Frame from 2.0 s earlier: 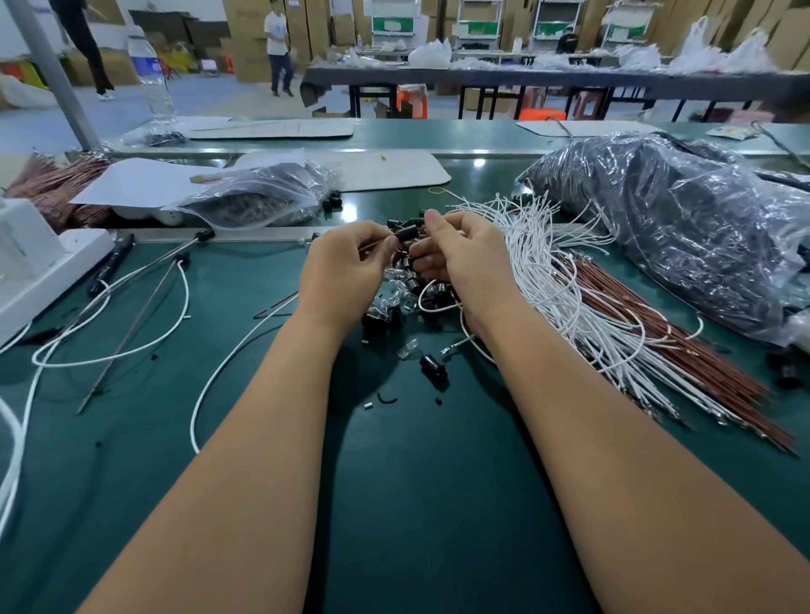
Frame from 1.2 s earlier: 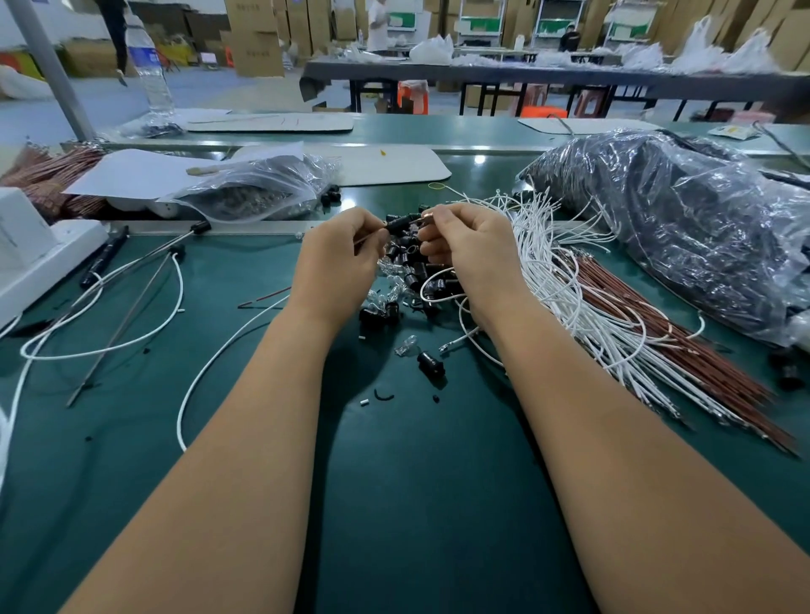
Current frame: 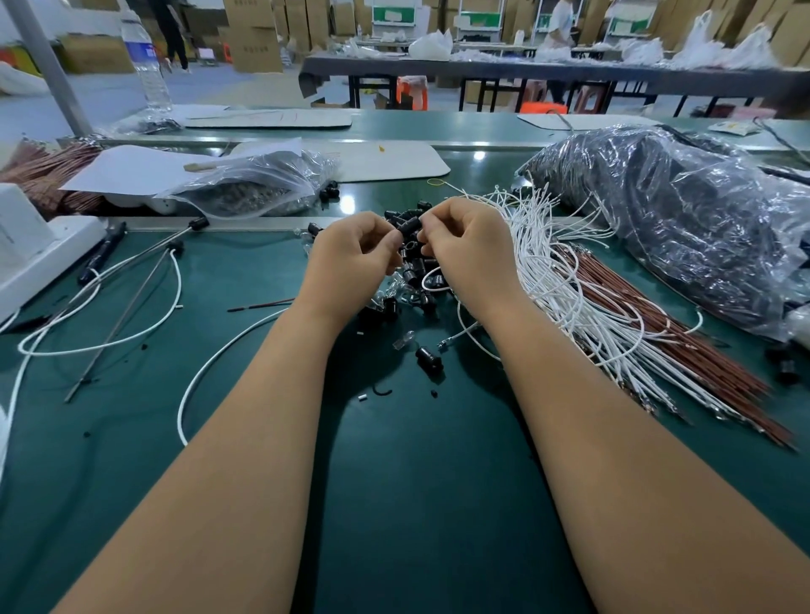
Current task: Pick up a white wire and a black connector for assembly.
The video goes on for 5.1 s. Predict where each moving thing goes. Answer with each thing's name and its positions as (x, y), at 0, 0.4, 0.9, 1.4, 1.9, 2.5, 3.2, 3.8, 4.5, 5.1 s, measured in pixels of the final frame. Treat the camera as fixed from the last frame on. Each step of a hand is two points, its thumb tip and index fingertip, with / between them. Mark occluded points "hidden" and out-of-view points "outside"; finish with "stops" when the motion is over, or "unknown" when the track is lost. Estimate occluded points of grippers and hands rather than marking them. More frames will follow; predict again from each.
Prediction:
black connector: (410, 227) (402, 224) (371, 223) (392, 228) (403, 233) (407, 236) (415, 234) (413, 239) stops
brown wire: (276, 303) (266, 307) (248, 324) (259, 321) (254, 320) (259, 319) (262, 319) (263, 318) (255, 323) (260, 318)
left hand: (394, 236)/(399, 246) (393, 232)/(398, 239) (362, 232)/(370, 240) (381, 238)/(386, 246) (392, 245)/(403, 250) (394, 244)/(402, 252) (400, 241)/(404, 252) (398, 248)/(406, 262) (390, 251)/(396, 267) (395, 246)/(405, 257)
right hand: (428, 220)/(419, 229) (409, 220)/(414, 232) (407, 272)/(375, 265) (406, 269)/(394, 268) (432, 217)/(418, 215) (421, 221)/(416, 227) (432, 221)/(426, 227) (427, 222)/(424, 236) (418, 224)/(418, 237) (416, 226)/(419, 238)

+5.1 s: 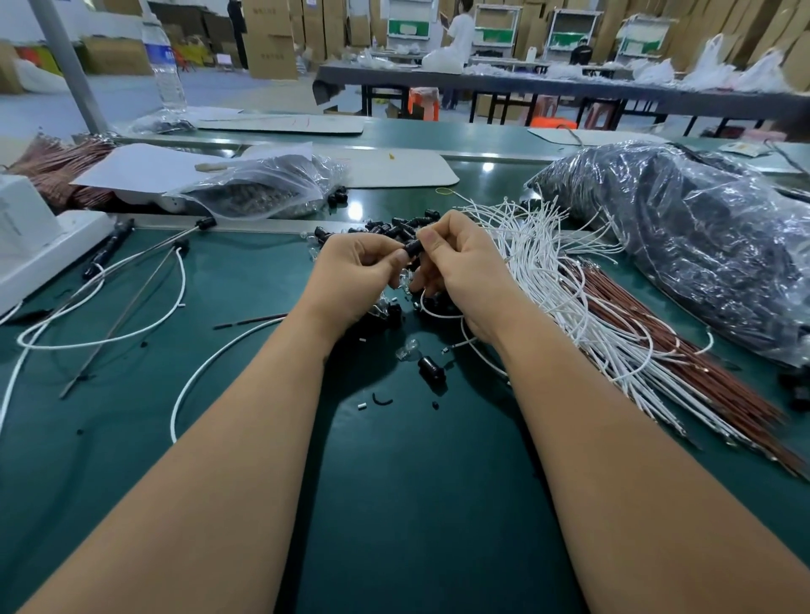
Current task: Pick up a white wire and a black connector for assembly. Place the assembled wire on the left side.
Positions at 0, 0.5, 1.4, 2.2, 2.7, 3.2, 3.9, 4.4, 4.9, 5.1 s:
black connector: (414, 248) (417, 229) (191, 208) (184, 240) stops
white wire: (223, 349) (228, 343) outside outside stops
brown wire: (262, 320) (270, 319) (144, 221) (80, 295) stops
white wire: hidden hidden hidden (498, 264) (433, 202) (443, 232) (419, 256) (433, 239) (414, 222) (408, 227)
black connector: hidden hidden hidden hidden hidden hidden (384, 320) (392, 325) (373, 224) (376, 222)
left hand: (402, 253)/(411, 265) (410, 236)/(425, 247) (136, 240)/(146, 207) (396, 255)/(415, 246) (371, 255)/(411, 191) (403, 239)/(413, 238) (405, 261)/(403, 239) (412, 317)/(394, 311) (372, 233)/(369, 212) (375, 233)/(372, 213)
right hand: (424, 234)/(426, 246) (429, 227)/(424, 224) (409, 243)/(413, 222) (509, 264)/(506, 280) (461, 226)/(458, 220) (486, 235)/(470, 234) (432, 258)/(419, 260) (448, 237)/(442, 241) (430, 225)/(428, 235) (426, 228)/(424, 237)

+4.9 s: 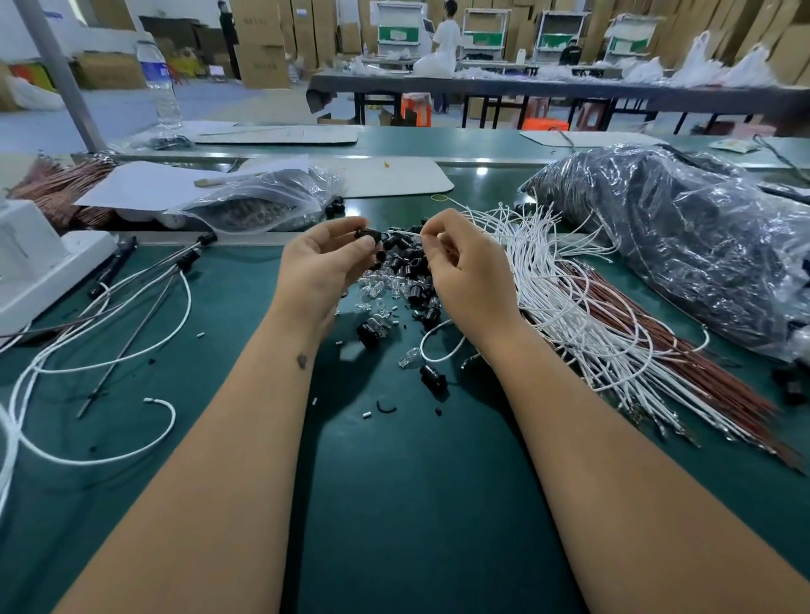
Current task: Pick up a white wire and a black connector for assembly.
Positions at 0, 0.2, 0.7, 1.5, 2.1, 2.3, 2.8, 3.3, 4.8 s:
white wire: (410, 234) (405, 239) (416, 249) (415, 243) (408, 236) (385, 240) (396, 240) (374, 260) (281, 235)
black connector: (371, 237) (373, 235) (399, 244) (402, 243) (413, 238) (425, 231) (415, 236) (429, 254) (382, 237)
left hand: (370, 246)/(366, 226) (373, 246)/(369, 227) (399, 254)/(397, 241) (397, 245)/(394, 252) (383, 240)/(397, 223) (332, 229)/(345, 227) (393, 239)/(399, 232) (318, 256)/(333, 257) (369, 237)/(373, 252)
right hand: (426, 236)/(425, 247) (422, 240)/(421, 248) (416, 248)/(412, 252) (410, 244)/(405, 242) (429, 242)/(424, 234) (441, 236)/(436, 232) (425, 239)/(423, 237) (441, 249)/(438, 252) (429, 248)/(428, 242)

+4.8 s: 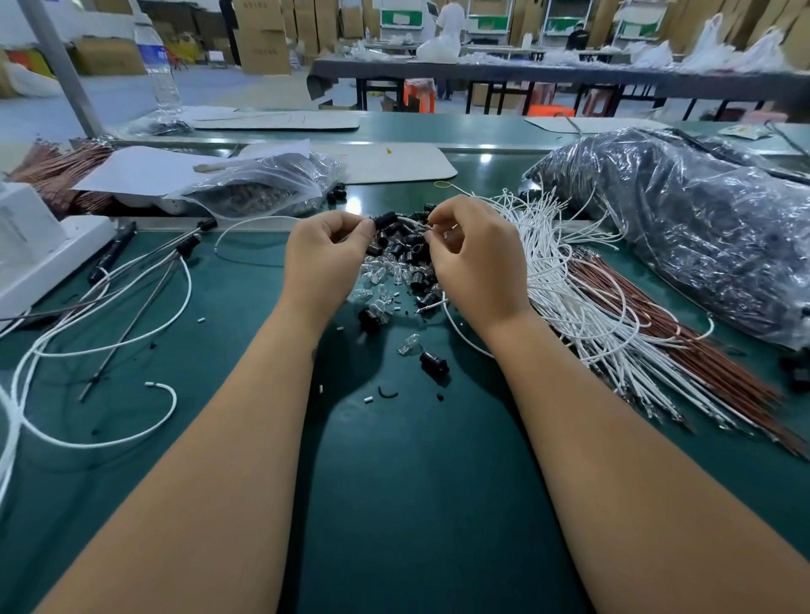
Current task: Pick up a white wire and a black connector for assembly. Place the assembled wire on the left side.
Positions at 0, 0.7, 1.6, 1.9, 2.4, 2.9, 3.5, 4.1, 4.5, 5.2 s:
white wire: (281, 218) (279, 220) (278, 222) (277, 223) (271, 229) (274, 239) (270, 241) (267, 248) (279, 232) (294, 240)
black connector: (385, 220) (389, 224) (401, 231) (403, 234) (406, 231) (411, 231) (400, 225) (402, 228) (400, 242) (458, 281)
left hand: (371, 220)/(375, 236) (373, 224)/(377, 227) (379, 221)/(382, 222) (379, 226)/(384, 227) (375, 220)/(381, 224) (396, 237)/(398, 237) (398, 231)/(396, 229) (383, 233)/(403, 231) (393, 242)/(398, 249) (434, 264)/(446, 265)
right hand: (432, 232)/(432, 225) (436, 212)/(432, 218) (428, 221)/(426, 228) (427, 225)/(424, 229) (429, 226)/(427, 229) (431, 227)/(429, 231) (406, 229)/(401, 218) (414, 226)/(407, 222) (470, 201)/(457, 201) (626, 269)/(627, 262)

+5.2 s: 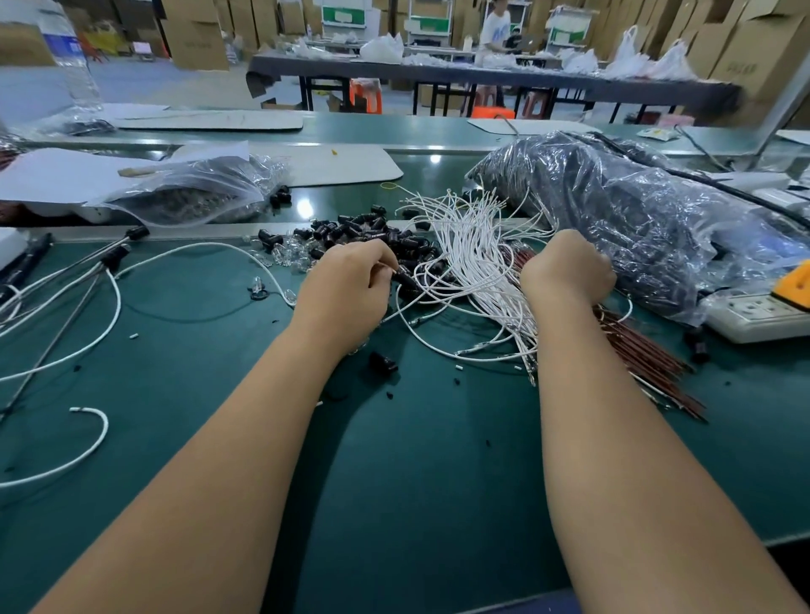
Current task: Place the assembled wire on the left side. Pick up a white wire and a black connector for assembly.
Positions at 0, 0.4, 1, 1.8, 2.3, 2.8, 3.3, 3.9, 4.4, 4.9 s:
white wire: (234, 248) (229, 242) (196, 241) (208, 257) (221, 250) (243, 244) (327, 287) (329, 281) (251, 239) (237, 240)
black connector: (405, 281) (408, 286) (303, 193) (306, 192) (334, 230) (346, 247) (346, 232) stops
brown wire: (595, 310) (534, 225) (389, 190) (391, 191) (421, 211) (452, 186) (433, 206) (420, 216) (376, 230) (212, 304)
left hand: (380, 266)/(392, 266) (394, 277)/(400, 272) (301, 206)/(301, 210) (305, 210)/(303, 220) (329, 241)/(333, 243) (333, 252)/(339, 254) (332, 236)/(333, 239) (321, 243)/(325, 242) (337, 246)/(340, 231) (329, 239)/(334, 232)
right hand: (559, 263)/(559, 256) (553, 221)/(545, 212) (434, 174)/(438, 168) (360, 221)/(351, 228) (402, 207)/(393, 211) (398, 206)/(393, 211) (366, 223)/(357, 220) (368, 227)/(362, 224) (358, 236)/(354, 236) (346, 241)/(351, 235)

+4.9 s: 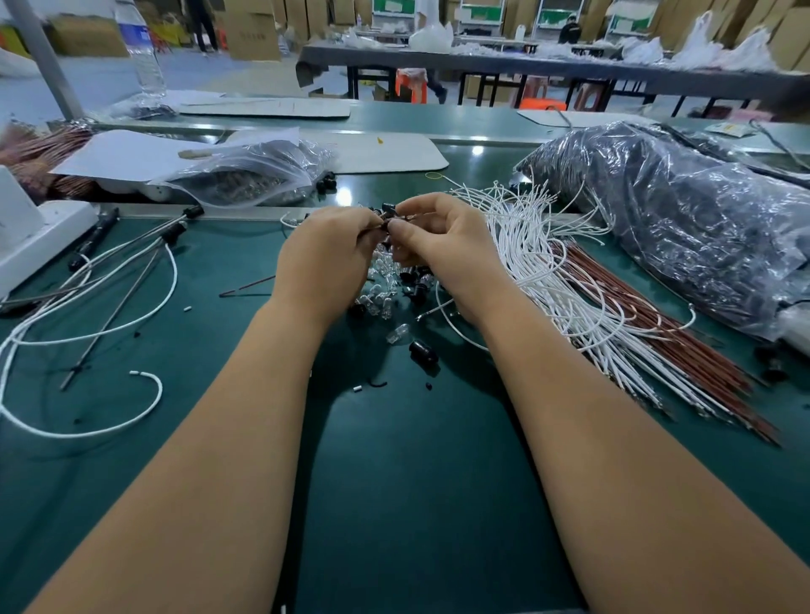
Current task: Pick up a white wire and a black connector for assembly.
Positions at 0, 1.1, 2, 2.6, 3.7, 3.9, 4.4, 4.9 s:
white wire: (286, 222) (284, 231) (286, 230) (274, 236) stops
black connector: (389, 222) (389, 228) (393, 223) (361, 211) (390, 217) (389, 221) (394, 224) (394, 235)
brown wire: (259, 282) (256, 303) (238, 313) (238, 325) (245, 315) stops
clear plastic insert: hidden hidden hidden (379, 272) (410, 210) (406, 216) (408, 219) (408, 229)
left hand: (375, 225)/(379, 218) (377, 239)/(375, 247) (385, 239)/(387, 240) (352, 218)/(354, 218) (379, 227)/(385, 231) (377, 231)/(385, 237) (381, 230)/(388, 238) (386, 240)/(388, 246)
right hand: (392, 227)/(398, 221) (418, 224)/(409, 227) (403, 225)/(401, 228) (375, 268)/(365, 258) (426, 208)/(407, 204) (422, 213)/(400, 211) (416, 216)/(404, 213) (413, 226)/(404, 225)

